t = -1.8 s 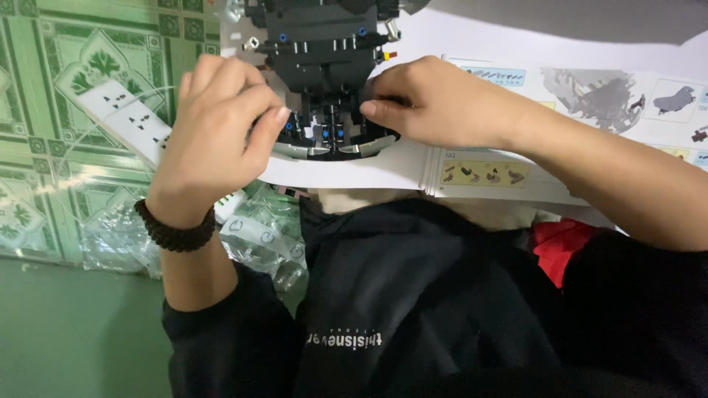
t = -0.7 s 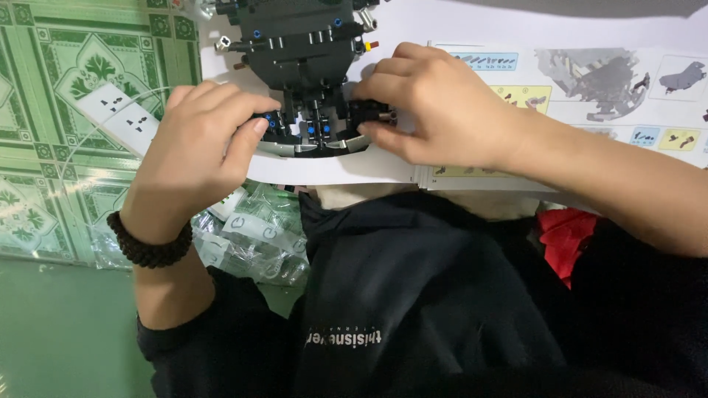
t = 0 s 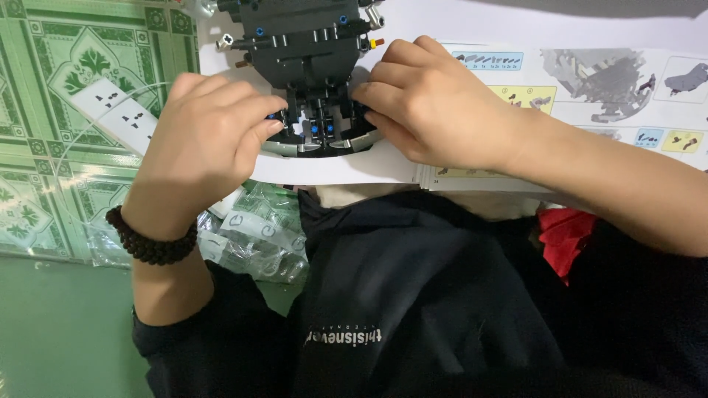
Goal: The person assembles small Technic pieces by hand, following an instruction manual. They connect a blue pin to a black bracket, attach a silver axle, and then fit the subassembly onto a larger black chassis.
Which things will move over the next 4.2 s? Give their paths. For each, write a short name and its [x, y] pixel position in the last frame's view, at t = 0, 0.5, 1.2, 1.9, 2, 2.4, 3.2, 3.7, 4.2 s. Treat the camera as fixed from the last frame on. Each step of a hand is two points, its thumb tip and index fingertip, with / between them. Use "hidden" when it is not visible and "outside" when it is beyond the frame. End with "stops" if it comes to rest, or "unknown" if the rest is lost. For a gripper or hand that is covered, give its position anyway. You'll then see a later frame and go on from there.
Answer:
black and grey Technic car chassis: [305, 46] [307, 44] [319, 42] [318, 40] [316, 39] [312, 39] [312, 41] [312, 41] [325, 43]
left hand: [272, 121]/[281, 107] [276, 124]/[283, 108] [315, 147]/[306, 129] [313, 132]/[305, 126] [313, 133]/[305, 123] [311, 148]/[303, 138] [285, 155]/[293, 126] [247, 155]/[223, 107] [271, 157]/[239, 104]
right hand: [379, 115]/[362, 95] [378, 113]/[364, 90] [366, 140]/[356, 116] [369, 134]/[356, 114] [368, 128]/[353, 111] [365, 152]/[352, 120] [419, 168]/[419, 124] [501, 194]/[491, 160] [426, 168]/[420, 107]

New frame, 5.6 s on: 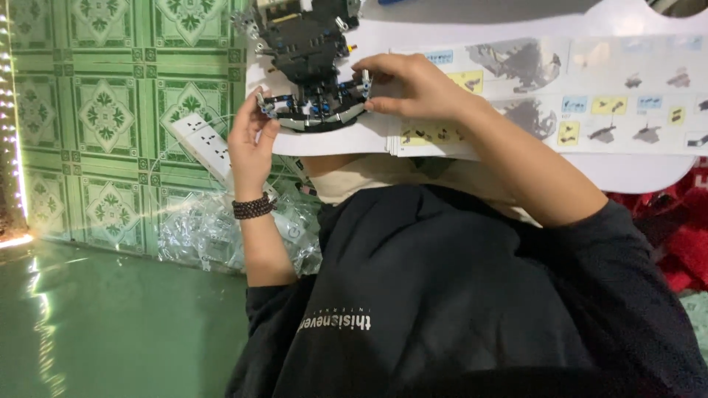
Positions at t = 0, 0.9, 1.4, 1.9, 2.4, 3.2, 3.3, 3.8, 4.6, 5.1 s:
black and grey Technic car chassis: [303, 49] [299, 48] [300, 54] [302, 53] [302, 55] [298, 45] [298, 47] [292, 39] stops
left hand: [279, 120]/[256, 88] [276, 122]/[254, 93] [278, 123]/[253, 95] [280, 119]/[246, 91] [278, 121]/[243, 94] [256, 98]/[269, 91] [255, 100]/[269, 96] [252, 102]/[269, 91] [282, 123]/[255, 82] [281, 115]/[258, 84]
right hand: [371, 107]/[355, 69] [366, 103]/[350, 64] [366, 108]/[348, 74] [368, 108]/[351, 70] [363, 88]/[358, 63] [363, 78]/[357, 77] [362, 76]/[356, 77] [365, 66]/[348, 63] [369, 95]/[349, 51] [366, 91]/[351, 44]

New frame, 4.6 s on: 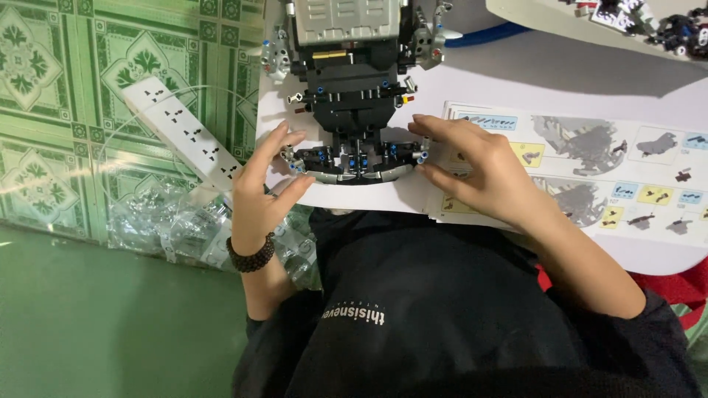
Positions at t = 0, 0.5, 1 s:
right hand: [423, 170]/[414, 120] [422, 167]/[420, 114] [417, 172]/[427, 127]

